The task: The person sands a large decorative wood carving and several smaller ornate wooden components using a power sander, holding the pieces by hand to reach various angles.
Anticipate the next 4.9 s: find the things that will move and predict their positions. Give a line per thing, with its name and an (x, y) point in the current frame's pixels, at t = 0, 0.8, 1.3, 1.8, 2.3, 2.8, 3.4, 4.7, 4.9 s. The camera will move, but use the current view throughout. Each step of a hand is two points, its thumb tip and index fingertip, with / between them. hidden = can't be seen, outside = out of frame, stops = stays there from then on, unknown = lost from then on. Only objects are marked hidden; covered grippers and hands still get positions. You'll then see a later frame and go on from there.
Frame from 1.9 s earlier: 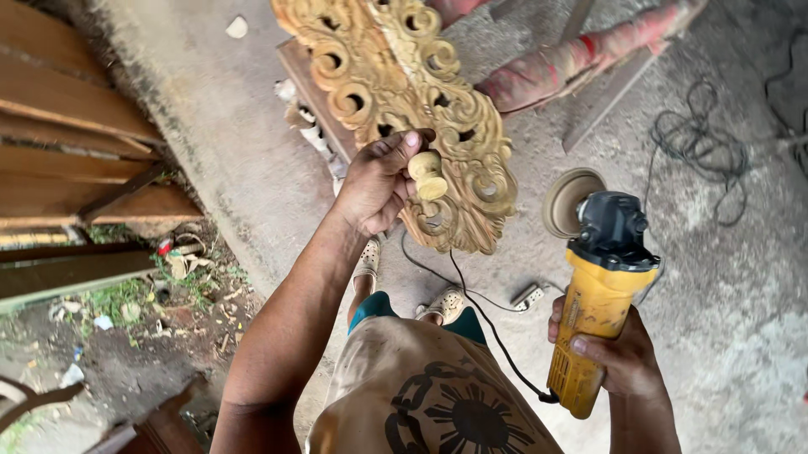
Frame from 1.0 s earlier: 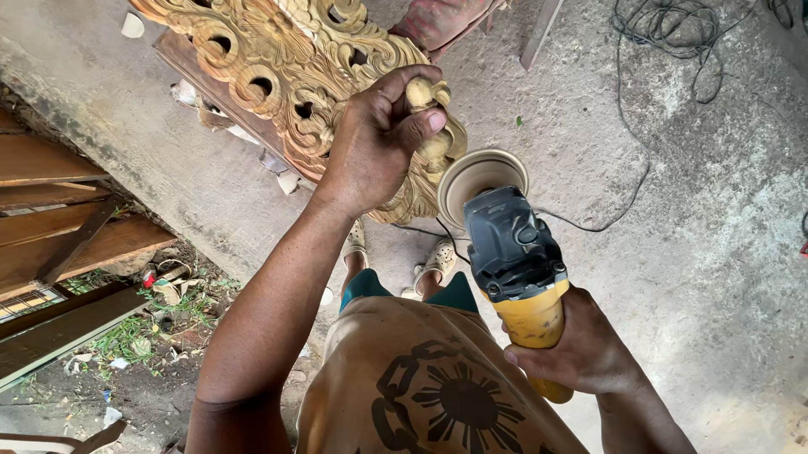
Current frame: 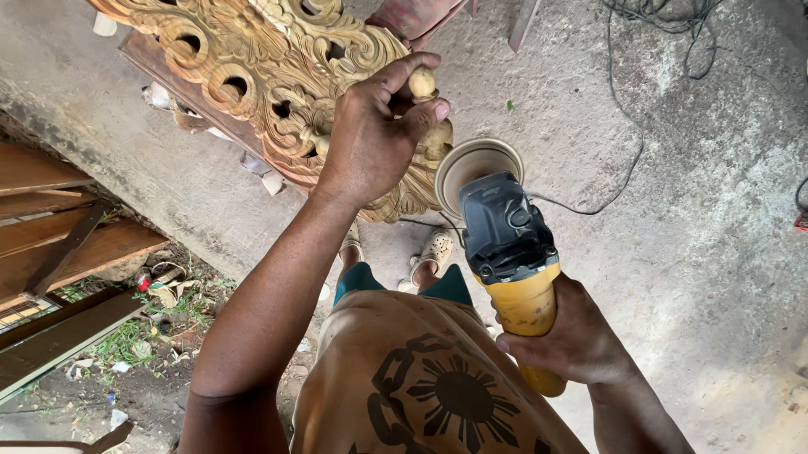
yellow and black angle grinder sander: (514, 262) (529, 265) (534, 268) (561, 271) (511, 275) (555, 275) (528, 271) (531, 274) (515, 275)
small turned wooden finial: (429, 113) (434, 118) (438, 127) (439, 134) (440, 121) (447, 142) (445, 125) stops
left hand: (445, 109)/(435, 61) (445, 108)/(436, 59) (449, 118)/(448, 64) (446, 124)/(443, 62) (451, 116)/(452, 58) (450, 128)/(465, 64) (460, 113)/(454, 63) (449, 115)/(443, 59) (452, 117)/(449, 59)
right hand: (501, 344)/(506, 295) (514, 346)/(512, 292) (512, 351)/(508, 293) (565, 347)/(531, 278) (495, 353)/(505, 293) (552, 347)/(522, 276) (511, 354)/(506, 303) (509, 351)/(511, 302) (497, 352)/(504, 301)

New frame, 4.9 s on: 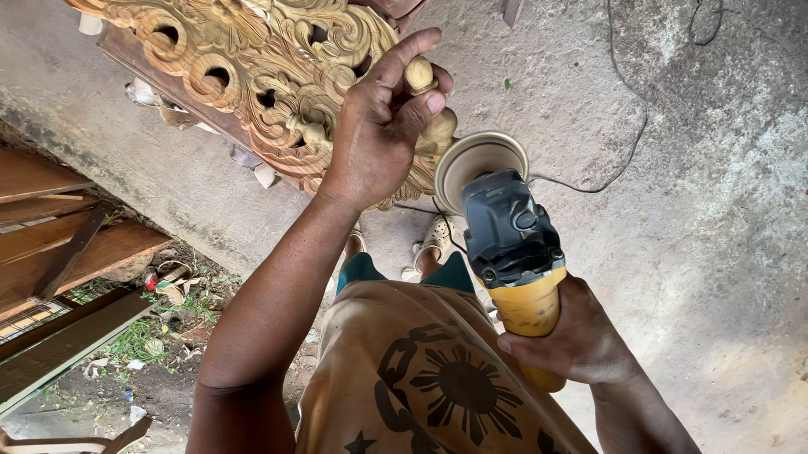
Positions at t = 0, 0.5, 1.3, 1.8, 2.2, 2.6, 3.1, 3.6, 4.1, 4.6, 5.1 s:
yellow and black angle grinder sander: (519, 261) (569, 249) (533, 259) (560, 230) (541, 244) (513, 253) (526, 247) (532, 248) (542, 242) (532, 246) (501, 250)
small turned wooden finial: (431, 111) (439, 128) (427, 116) (377, 110) (375, 119) (394, 116) (402, 116) (401, 108) (405, 125) (384, 109) (394, 109)
left hand: (442, 101)/(435, 39) (434, 113)/(440, 49) (425, 114)/(434, 34) (360, 84)/(364, 40) (374, 96)/(363, 53) (415, 94)/(391, 55) (419, 96)/(406, 54) (408, 93)/(395, 42) (399, 112)/(411, 58) (381, 88)/(379, 35) (393, 96)/(389, 41)
right hand: (503, 341)/(508, 288) (574, 327)/(529, 256) (517, 346)/(505, 286) (563, 304)/(533, 240) (531, 331)/(513, 263) (506, 337)/(501, 283) (515, 336)/(500, 282) (528, 334)/(517, 281) (537, 328)/(509, 261) (515, 328)/(510, 275) (491, 330)/(494, 273)

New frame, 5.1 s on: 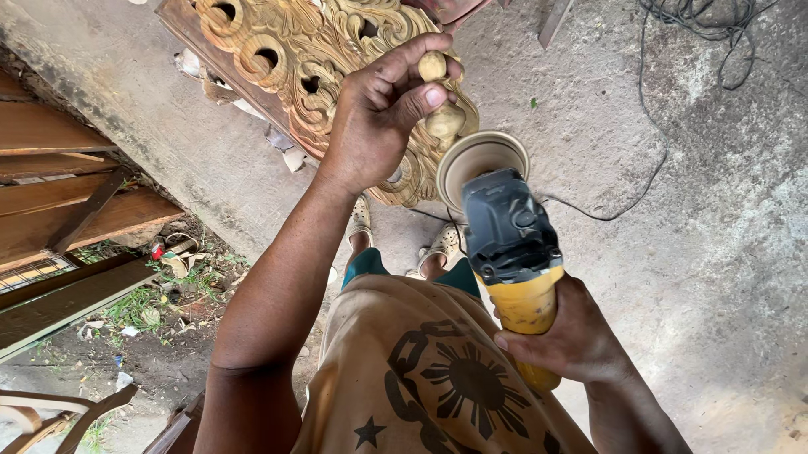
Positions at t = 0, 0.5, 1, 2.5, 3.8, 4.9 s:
yellow and black angle grinder sander: (516, 260) (573, 249) (538, 257) (538, 255) (527, 268) (520, 252)
small turned wooden finial: (441, 106) (443, 118) (447, 101) (442, 112) (441, 111) (416, 112)
left hand: (443, 93)/(447, 39) (424, 107)/(445, 55) (437, 90)/(451, 35) (450, 99)/(450, 48) (440, 93)/(450, 33) (414, 93)/(420, 41)
right hand: (497, 337)/(506, 282) (576, 328)/(535, 264) (515, 330)/(524, 281) (516, 332)/(515, 273) (509, 351)/(513, 298) (513, 332)/(505, 280)

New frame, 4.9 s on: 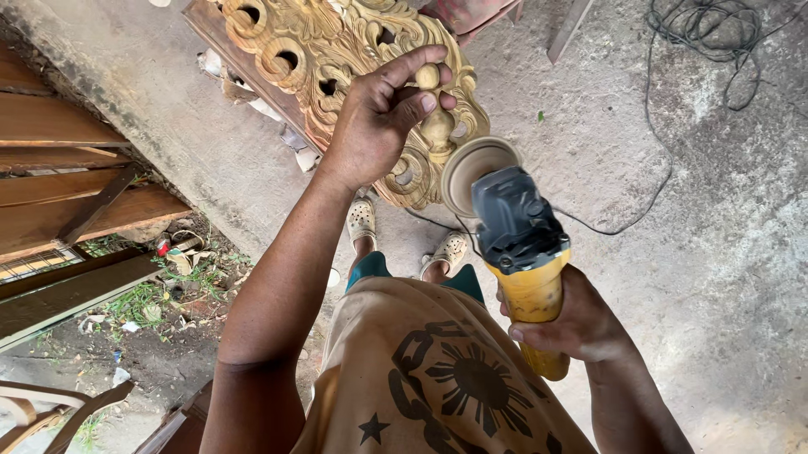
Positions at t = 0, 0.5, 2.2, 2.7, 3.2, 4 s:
yellow and black angle grinder sander: (524, 256) (580, 210) hidden hidden (658, 262) (652, 296)
small turned wooden finial: (434, 115) (403, 130) (397, 183) (372, 184) (295, 116) (391, 132)
left hand: (433, 96)/(443, 48) (420, 132)/(440, 102) (412, 214)/(417, 190) (388, 214)/(378, 158) (325, 134)/(292, 68) (421, 150)/(420, 108)
right hand: (515, 333)/(508, 283) (565, 265)/(542, 212) unknown

